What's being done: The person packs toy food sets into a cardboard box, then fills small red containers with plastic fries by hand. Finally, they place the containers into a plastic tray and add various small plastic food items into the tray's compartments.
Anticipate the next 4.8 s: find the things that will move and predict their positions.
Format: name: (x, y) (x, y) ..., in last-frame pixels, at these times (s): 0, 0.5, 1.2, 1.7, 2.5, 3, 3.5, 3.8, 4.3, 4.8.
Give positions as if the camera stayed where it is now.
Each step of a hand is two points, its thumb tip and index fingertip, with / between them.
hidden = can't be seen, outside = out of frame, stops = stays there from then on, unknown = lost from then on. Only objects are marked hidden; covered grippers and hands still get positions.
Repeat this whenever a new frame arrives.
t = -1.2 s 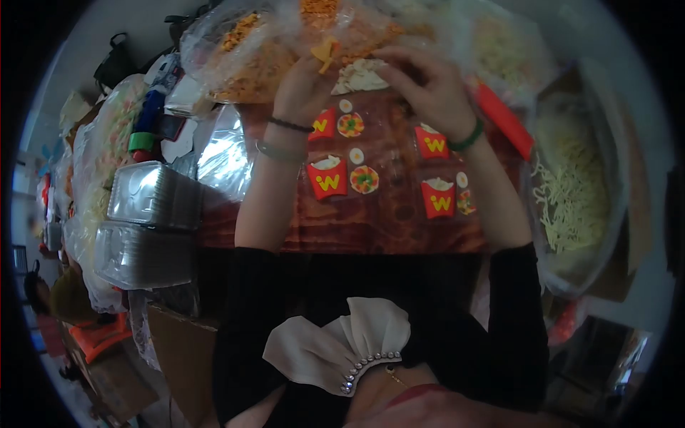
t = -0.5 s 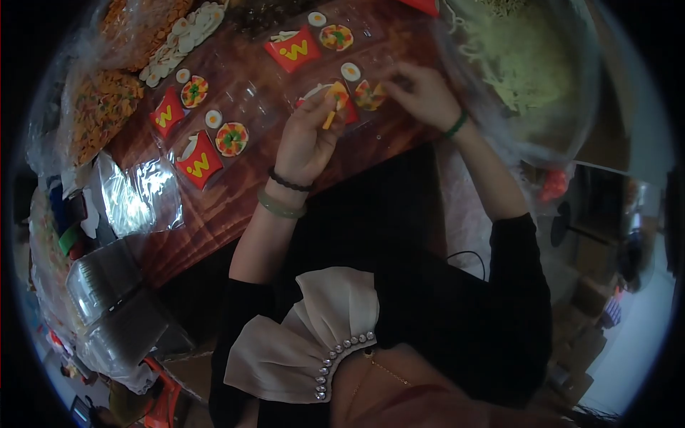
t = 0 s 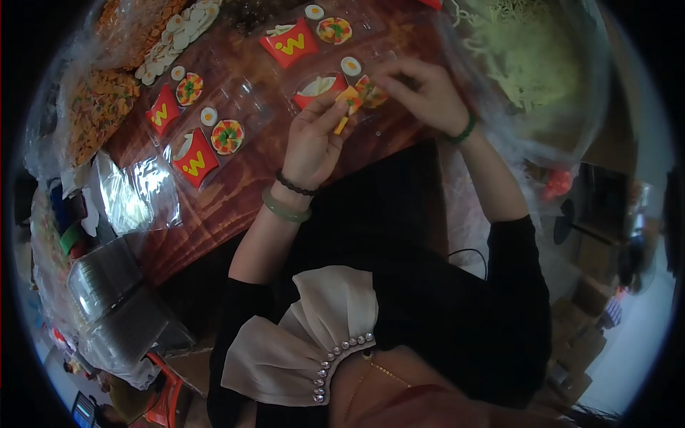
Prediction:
bunch of toy pizza slices: (347, 108) (367, 129) (375, 128) (379, 129) (371, 136) (295, 135) hidden hidden hidden hidden
left hand: (337, 102)/(343, 92) (368, 113)/(367, 99) (372, 121)/(372, 103) (374, 122)/(372, 103) (366, 131)/(370, 114) (278, 114)/(292, 106) unknown
right hand: (381, 87)/(378, 78) (381, 101)/(375, 93) (384, 84)/(383, 76) (381, 85)/(380, 77) (387, 85)/(376, 76) (383, 91)/(374, 80) (351, 90)/(338, 77) (340, 77)/(326, 63) (330, 69)/(320, 58) (298, 57)/(287, 47)

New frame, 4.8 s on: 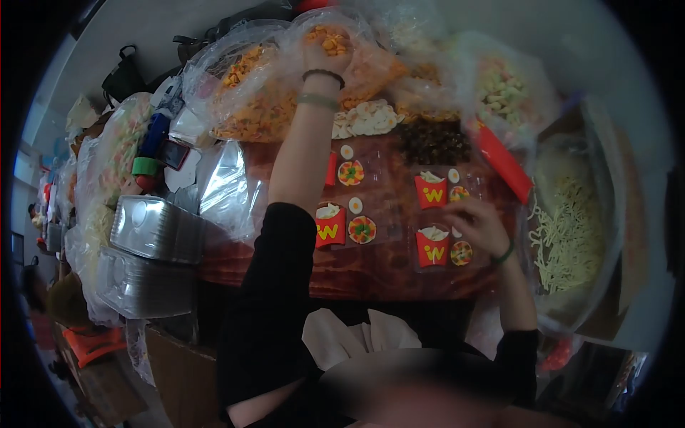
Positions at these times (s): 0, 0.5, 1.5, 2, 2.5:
handful of small orange toy food pieces: (330, 42) (358, 200) (341, 217) (365, 246) (364, 253)
small orange toy food piece: hidden hidden hidden (370, 214) (366, 195)
left hand: (317, 34)/(325, 26) (348, 177)/(366, 170) (327, 190)/(357, 190) (366, 217)/(383, 219) (354, 228)/(381, 225)
right hand: (451, 220)/(449, 210) (381, 185)/(378, 174) (361, 145)/(361, 138) (376, 220)/(373, 210) (367, 197)/(369, 190)

